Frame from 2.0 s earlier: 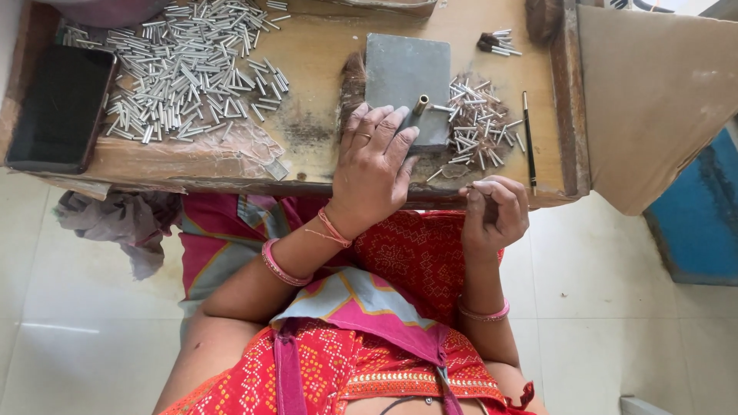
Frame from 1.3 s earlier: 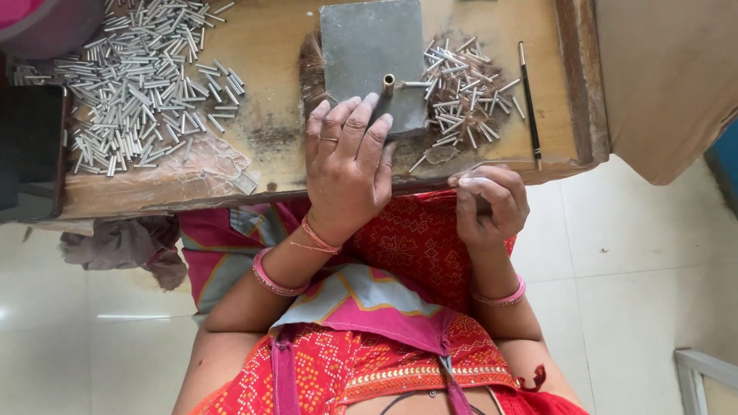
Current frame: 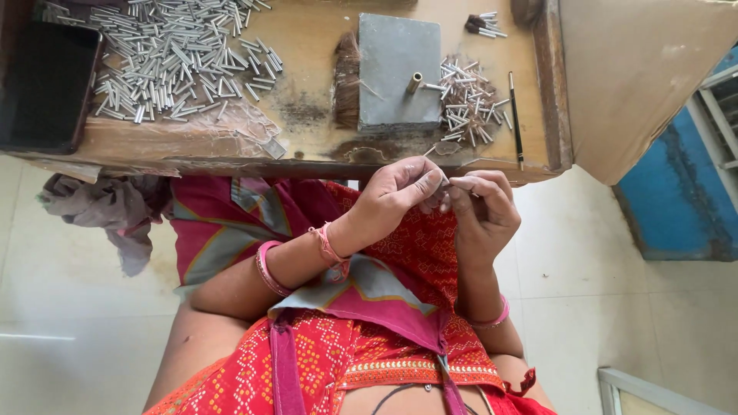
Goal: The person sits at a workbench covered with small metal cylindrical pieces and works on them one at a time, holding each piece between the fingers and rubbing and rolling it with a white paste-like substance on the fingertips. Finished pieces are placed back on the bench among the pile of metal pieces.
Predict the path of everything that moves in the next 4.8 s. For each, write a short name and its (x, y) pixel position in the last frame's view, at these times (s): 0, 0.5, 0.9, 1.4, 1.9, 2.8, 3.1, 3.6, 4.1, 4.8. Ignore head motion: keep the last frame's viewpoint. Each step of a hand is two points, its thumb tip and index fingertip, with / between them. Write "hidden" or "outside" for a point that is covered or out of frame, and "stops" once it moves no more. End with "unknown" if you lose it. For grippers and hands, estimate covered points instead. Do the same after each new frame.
left hand: (437, 176)/(445, 189) (434, 188)/(429, 193) (390, 161)/(385, 148) (274, 97)/(267, 81) (273, 104)/(275, 96) (295, 101)/(282, 94) stops
right hand: (454, 186)/(456, 181) (435, 199)/(443, 185) (462, 157)/(462, 154) (478, 145)/(482, 147) (479, 142)/(481, 144) stops

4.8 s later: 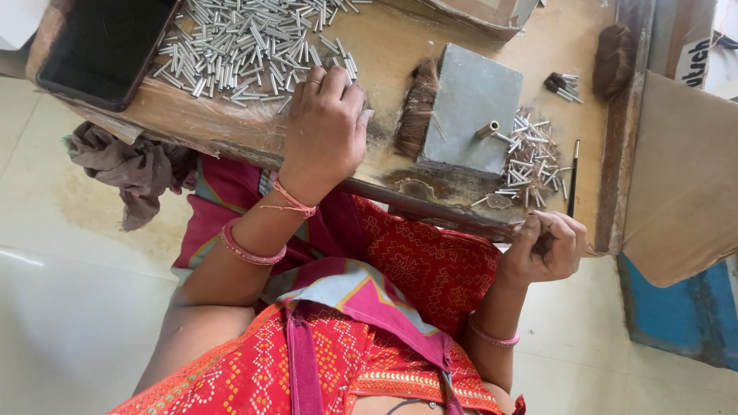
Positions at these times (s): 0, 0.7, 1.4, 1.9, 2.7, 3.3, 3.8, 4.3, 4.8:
left hand: (369, 115)/(358, 102) (373, 111)/(364, 102) (373, 113)/(363, 104) (404, 135)/(408, 130) (463, 218)/(460, 220) (320, 118)/(336, 113) (342, 106)/(347, 106) (439, 185)/(452, 176) (458, 219)/(474, 208)
right hand: (538, 211)/(538, 216) (538, 215)/(540, 218) (539, 214)/(539, 217) (536, 210)/(538, 215) (467, 226)/(475, 224) (496, 198)/(499, 195) (496, 192)/(498, 192) (476, 199)/(473, 195) (485, 210)/(482, 209)

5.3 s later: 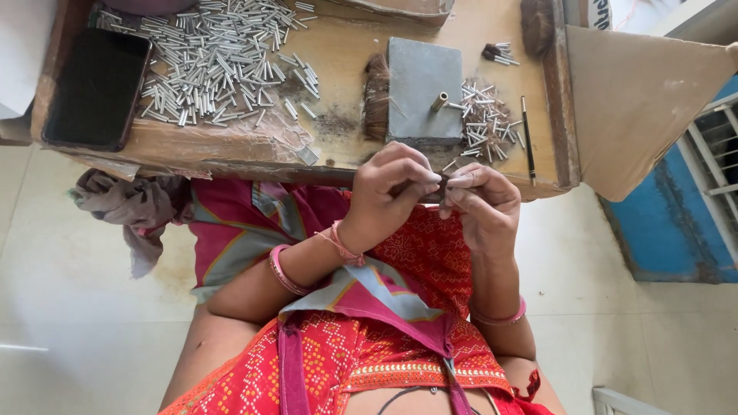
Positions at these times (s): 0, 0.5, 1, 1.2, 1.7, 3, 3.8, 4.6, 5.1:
small silver metal tube: (443, 176) (440, 189) (442, 191) (440, 193) (437, 190) (446, 196) (437, 193) stops
small tuft of brown bristles: hidden hidden hidden hidden hidden (454, 198) hidden (439, 199) (441, 195)
left hand: (431, 185)/(432, 178) (437, 195)/(427, 189) (437, 196)/(427, 190) (436, 196)/(426, 193) (432, 196)/(425, 190) (438, 202)/(434, 195) (431, 197)/(422, 191) (428, 202)/(421, 195) (432, 203)/(423, 197)
right hand: (457, 189)/(453, 182) (455, 191)/(455, 187) (460, 196)/(457, 190) (458, 196)/(456, 190) (463, 198)/(463, 193) (467, 207)/(466, 200) (451, 199)/(450, 194) (447, 202)/(446, 196) (441, 202)/(444, 194)

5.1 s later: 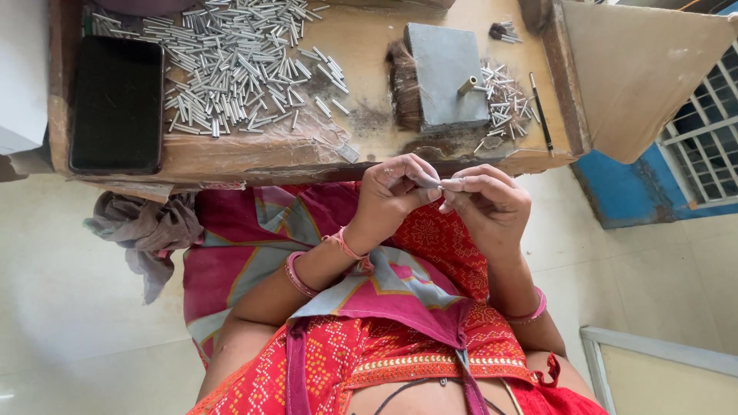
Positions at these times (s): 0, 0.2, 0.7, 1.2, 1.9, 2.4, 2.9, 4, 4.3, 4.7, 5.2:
small silver metal tube: (439, 187) (441, 182) (439, 194) (442, 185) (426, 175) (411, 160) (411, 159) (423, 175) (428, 178) stops
small tuft of brown bristles: (448, 185) (449, 183) hidden hidden (440, 177) (420, 161) (423, 161) (432, 173) stops
left hand: (437, 193)/(429, 188) (434, 186)/(429, 181) (435, 186)/(433, 188) (440, 191)/(433, 187) (424, 177)/(416, 173) (405, 161)/(398, 160) (408, 160)/(400, 160) (423, 177)/(412, 173) stops
right hand: (448, 191)/(451, 184) (443, 191)/(451, 158) (445, 193)/(454, 165) (444, 193)/(450, 179) (453, 190)/(456, 186) (428, 179)/(428, 174) (436, 176)/(438, 172) (437, 180)/(441, 174) (437, 182)/(441, 174) (440, 183)/(443, 178) (429, 187)/(436, 179)

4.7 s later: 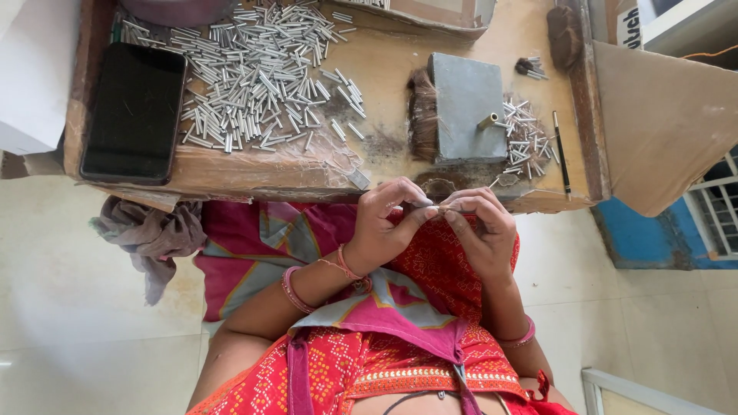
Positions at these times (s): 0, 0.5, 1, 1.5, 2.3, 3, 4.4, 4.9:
small silver metal tube: (436, 207) (434, 209) (432, 207) (435, 205) (435, 222) (438, 232) (439, 213) (445, 212)
left hand: (432, 209)/(423, 205) (432, 211)/(422, 207) (434, 210)/(427, 207) (439, 206)/(433, 204) (437, 224)/(428, 221) (438, 234)/(427, 235) (446, 215)/(437, 212) (448, 213)/(442, 212)
right hand: (447, 213)/(450, 209) (436, 215)/(443, 209) (428, 219)/(432, 211) (428, 222)/(434, 214) (441, 228)/(447, 220) (442, 241)/(447, 235) (442, 220)/(446, 214) (450, 219)/(452, 217)

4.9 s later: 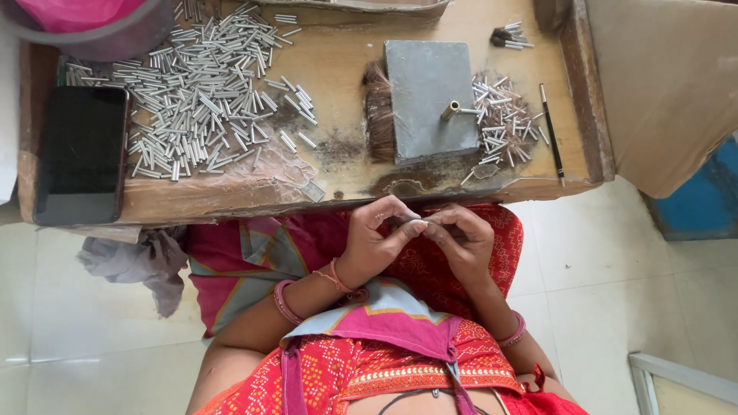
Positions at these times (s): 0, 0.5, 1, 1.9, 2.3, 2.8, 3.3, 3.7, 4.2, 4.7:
small silver metal tube: (421, 221) (425, 224) (427, 225) (432, 223) (430, 226) (423, 186) hidden hidden hidden hidden
left hand: (421, 225)/(414, 223) (420, 228)/(415, 226) (426, 231)/(419, 228) (428, 224)/(421, 227) (429, 228)/(420, 229) (417, 189)/(406, 188) (372, 70)/(360, 42) (373, 42)/(380, 54) (348, 120)/(347, 108) (356, 128)/(353, 117)
right hand: (429, 227)/(431, 225) (433, 231)/(432, 226) (432, 229)/(433, 221) (434, 228)/(439, 221) (436, 230)/(441, 225) (433, 184)/(439, 184) (465, 162)/(463, 159) (428, 142)/(429, 139) (372, 138)/(367, 129) (387, 121)/(390, 118)

